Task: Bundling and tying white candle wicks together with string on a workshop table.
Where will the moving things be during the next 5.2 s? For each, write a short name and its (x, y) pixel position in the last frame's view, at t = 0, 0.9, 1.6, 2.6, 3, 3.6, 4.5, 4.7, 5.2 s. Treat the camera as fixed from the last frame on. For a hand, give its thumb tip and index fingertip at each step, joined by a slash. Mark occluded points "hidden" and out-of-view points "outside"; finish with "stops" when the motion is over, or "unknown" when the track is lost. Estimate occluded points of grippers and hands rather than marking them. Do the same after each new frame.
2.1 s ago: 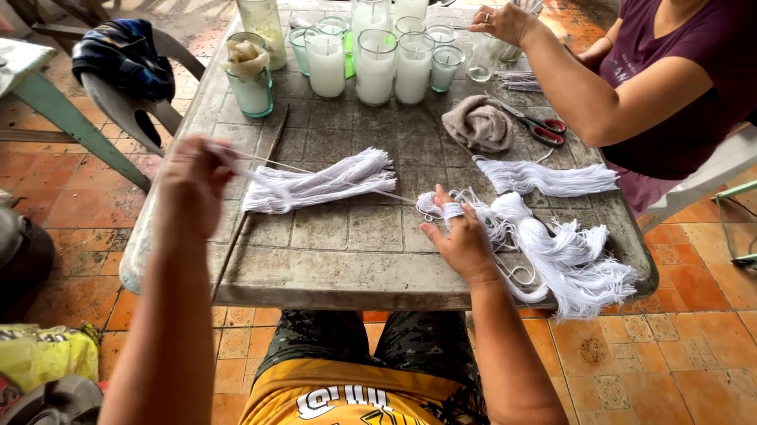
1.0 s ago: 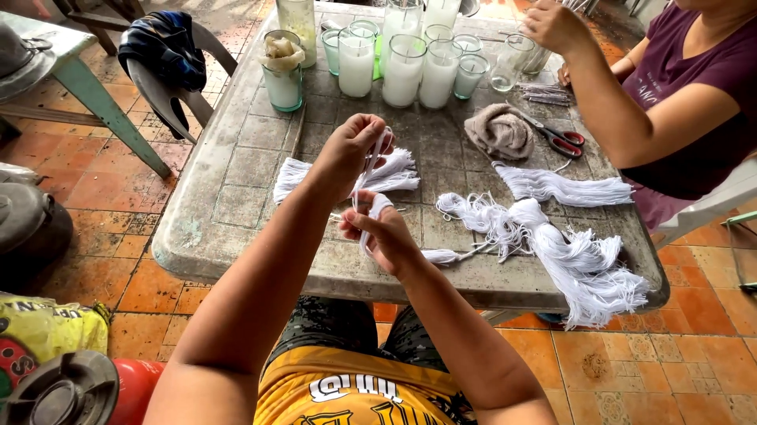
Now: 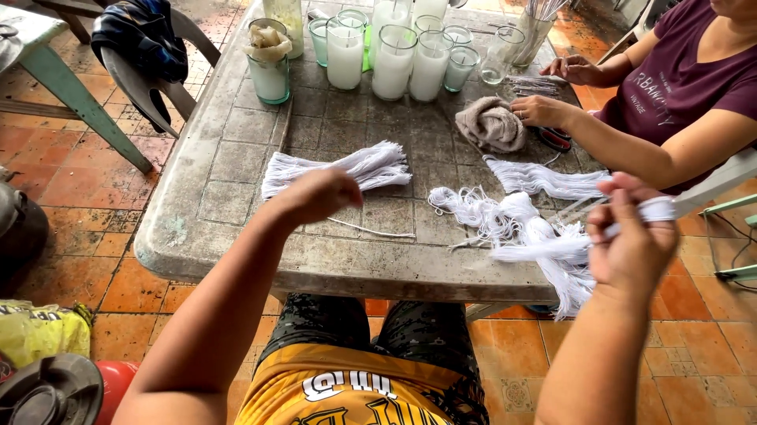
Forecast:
small bundle of white wicks: (609, 227) (479, 219) (485, 227) (499, 237) (489, 237) (455, 237) (401, 285) (441, 247) (450, 247)
single white wick string: (367, 230) (412, 221) (383, 235) (402, 220) (389, 254) (387, 293) (399, 242) (412, 235) (418, 236)
left hand: (357, 200)/(363, 204) (377, 220)/(374, 221) (304, 226)/(301, 224) (315, 228)/(314, 226) (350, 199)/(364, 200) (442, 233)/(447, 215) (418, 248)/(418, 247) (409, 230)/(406, 225) (415, 236)/(416, 236)
right hand: (616, 190)/(619, 182) (455, 220)/(450, 212) (465, 220)/(461, 235) (512, 214)/(508, 221) (452, 234)/(456, 233) (428, 232)/(437, 233) (412, 250)/(395, 232) (421, 242)/(417, 240) (425, 234)/(429, 234)

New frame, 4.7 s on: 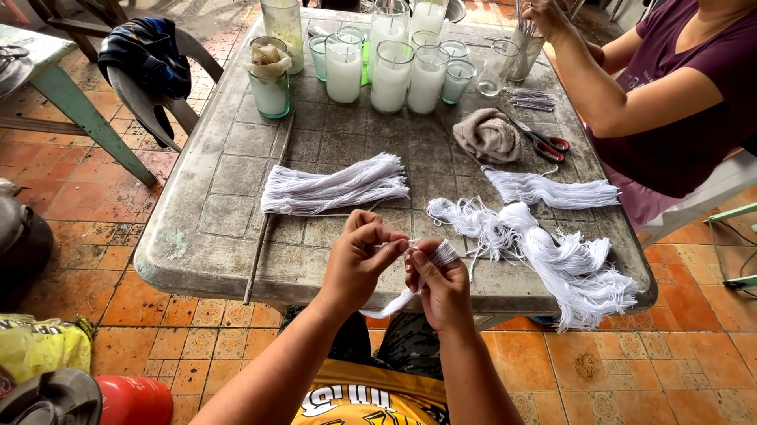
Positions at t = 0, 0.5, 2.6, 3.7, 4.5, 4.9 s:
small bundle of white wicks: (438, 260) (446, 260) (466, 217) (483, 207) (434, 225) (485, 238)
single white wick string: hidden hidden hidden (431, 180) (376, 246) (390, 231)
left hand: (404, 243)/(402, 238) (410, 249)/(411, 249) outside/(438, 408) (405, 160)/(403, 165) (398, 223)/(398, 214) (324, 227)/(324, 222)
right hand: (418, 255)/(414, 253) (421, 247)/(425, 247) (447, 221)/(450, 219) (464, 203)/(463, 202) (413, 231)/(411, 232) (474, 211)/(472, 218)

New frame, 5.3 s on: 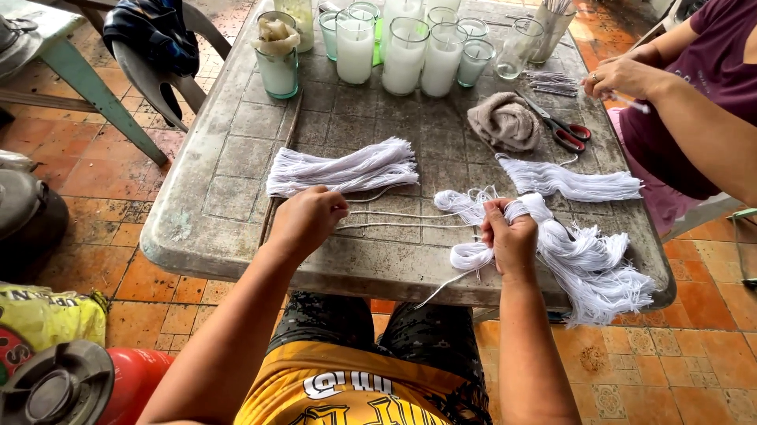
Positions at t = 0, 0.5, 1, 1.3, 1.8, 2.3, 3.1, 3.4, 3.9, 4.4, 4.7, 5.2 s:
small bundle of white wicks: (494, 229) (496, 231) (505, 239) (521, 227) (471, 226) (472, 232) (446, 236) (459, 235) (459, 239) (438, 246) (445, 244) (428, 244)
single white wick string: (402, 220) (404, 223) (404, 214) (401, 209) (425, 223) (422, 229) (421, 216) (425, 220) (423, 225) (426, 231) (425, 228) (411, 232)
left hand: (343, 215)/(341, 211) (339, 225)/(334, 222) (334, 216)/(331, 213) (330, 212)/(324, 205) (430, 230)/(432, 216) (429, 227)/(425, 227) (421, 219)/(418, 221) (418, 220)/(415, 217) (418, 227)/(417, 229) (420, 233)/(419, 234) (419, 228)/(421, 225) (414, 229)/(414, 227)
right hand: (488, 203)/(485, 208) (486, 203)/(483, 209) (517, 210)/(510, 215) (502, 208)/(506, 209) (429, 221)/(432, 221) (431, 224)/(430, 222) (429, 228)/(421, 218) (430, 227)/(429, 228) (429, 230)/(427, 230) (451, 216)/(442, 226) (451, 215)/(443, 224) (410, 253)/(407, 262)

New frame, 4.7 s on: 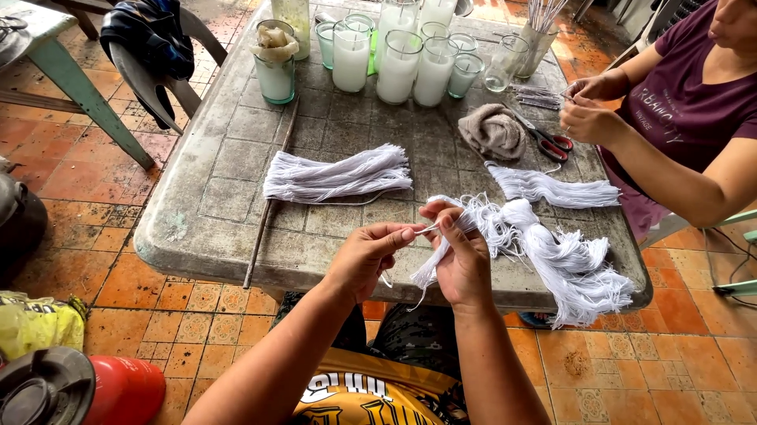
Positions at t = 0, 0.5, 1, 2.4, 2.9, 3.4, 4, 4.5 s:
small bundle of white wicks: (442, 246) (426, 245) (472, 248) (444, 245) (451, 269) (460, 289) (502, 271) (482, 234)
single white wick string: (423, 230) (410, 233) (434, 244) (414, 251) (414, 257) (419, 261) hidden hidden
left hand: (417, 230)/(419, 227) (413, 231)/(412, 229) (396, 221)/(415, 231) (416, 243)/(429, 278) (411, 242)/(422, 280) (419, 248)/(426, 285) (426, 249)/(431, 249) (454, 201)/(449, 200)
right hand: (448, 217)/(440, 226) (410, 253)/(406, 262) (470, 222)/(464, 208) (427, 249)/(424, 248) (422, 255)/(416, 246) (423, 269)/(421, 259) (527, 232)/(533, 221) (503, 196)/(507, 182)

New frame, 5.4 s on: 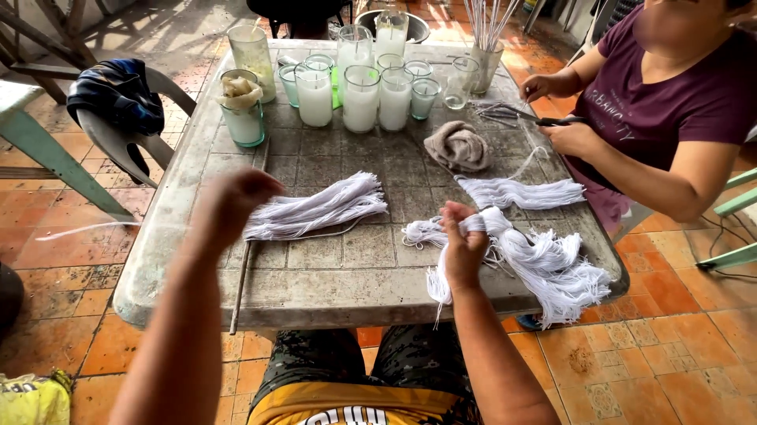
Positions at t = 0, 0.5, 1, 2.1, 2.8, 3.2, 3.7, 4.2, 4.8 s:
small bundle of white wicks: (454, 241) (408, 251) (427, 245) (426, 254) (431, 244) (426, 240) (428, 241) (417, 261) (425, 239)
single white wick string: (130, 224) (372, 225) (363, 232) (374, 225) (380, 207) (379, 234) (355, 230) (358, 232) (399, 212)
left hand: (272, 190)/(279, 186) (361, 233)/(360, 224) (305, 255)/(304, 251) (314, 237)/(310, 236) (273, 231)/(270, 230) (375, 200)/(380, 195) (406, 219)/(404, 217) (416, 231)/(417, 224) (399, 214)/(397, 210)
right hand: (443, 212)/(446, 206) (395, 225)/(392, 225) (442, 196)/(437, 201) (444, 197)/(437, 197) (441, 199)/(443, 198) (409, 215)/(413, 214) (408, 215)/(411, 214) (407, 217)/(409, 226) (408, 213)/(407, 215)

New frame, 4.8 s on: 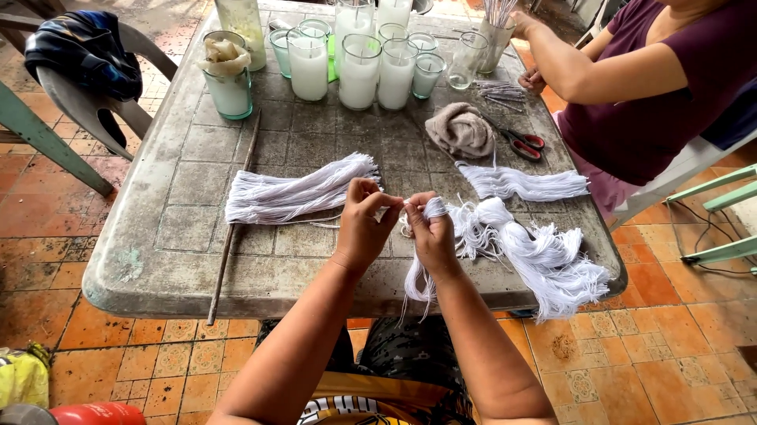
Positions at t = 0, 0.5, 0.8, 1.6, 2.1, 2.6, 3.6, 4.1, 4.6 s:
small bundle of white wicks: (426, 234) (429, 236) (428, 235) (412, 248) (558, 223) (450, 221) (407, 235) (428, 220) (428, 249)
single white wick string: hidden hidden hidden hidden hidden hidden (280, 275) (297, 270) (347, 243)
left hand: (399, 205)/(398, 202) (405, 205)/(403, 205) (401, 209)/(401, 208) (409, 214)/(408, 205) (405, 226)/(405, 223) (401, 223)/(397, 224) (388, 246)/(392, 241) (383, 239)/(388, 229) (282, 231)/(279, 227)
right hand: (409, 205)/(408, 207) (412, 207)/(411, 208) (419, 203)/(414, 211) (393, 243)/(395, 247) (603, 181)/(627, 159) (443, 206)/(440, 183) (378, 261)/(373, 234) (405, 220)/(400, 223) (447, 204)/(444, 199)

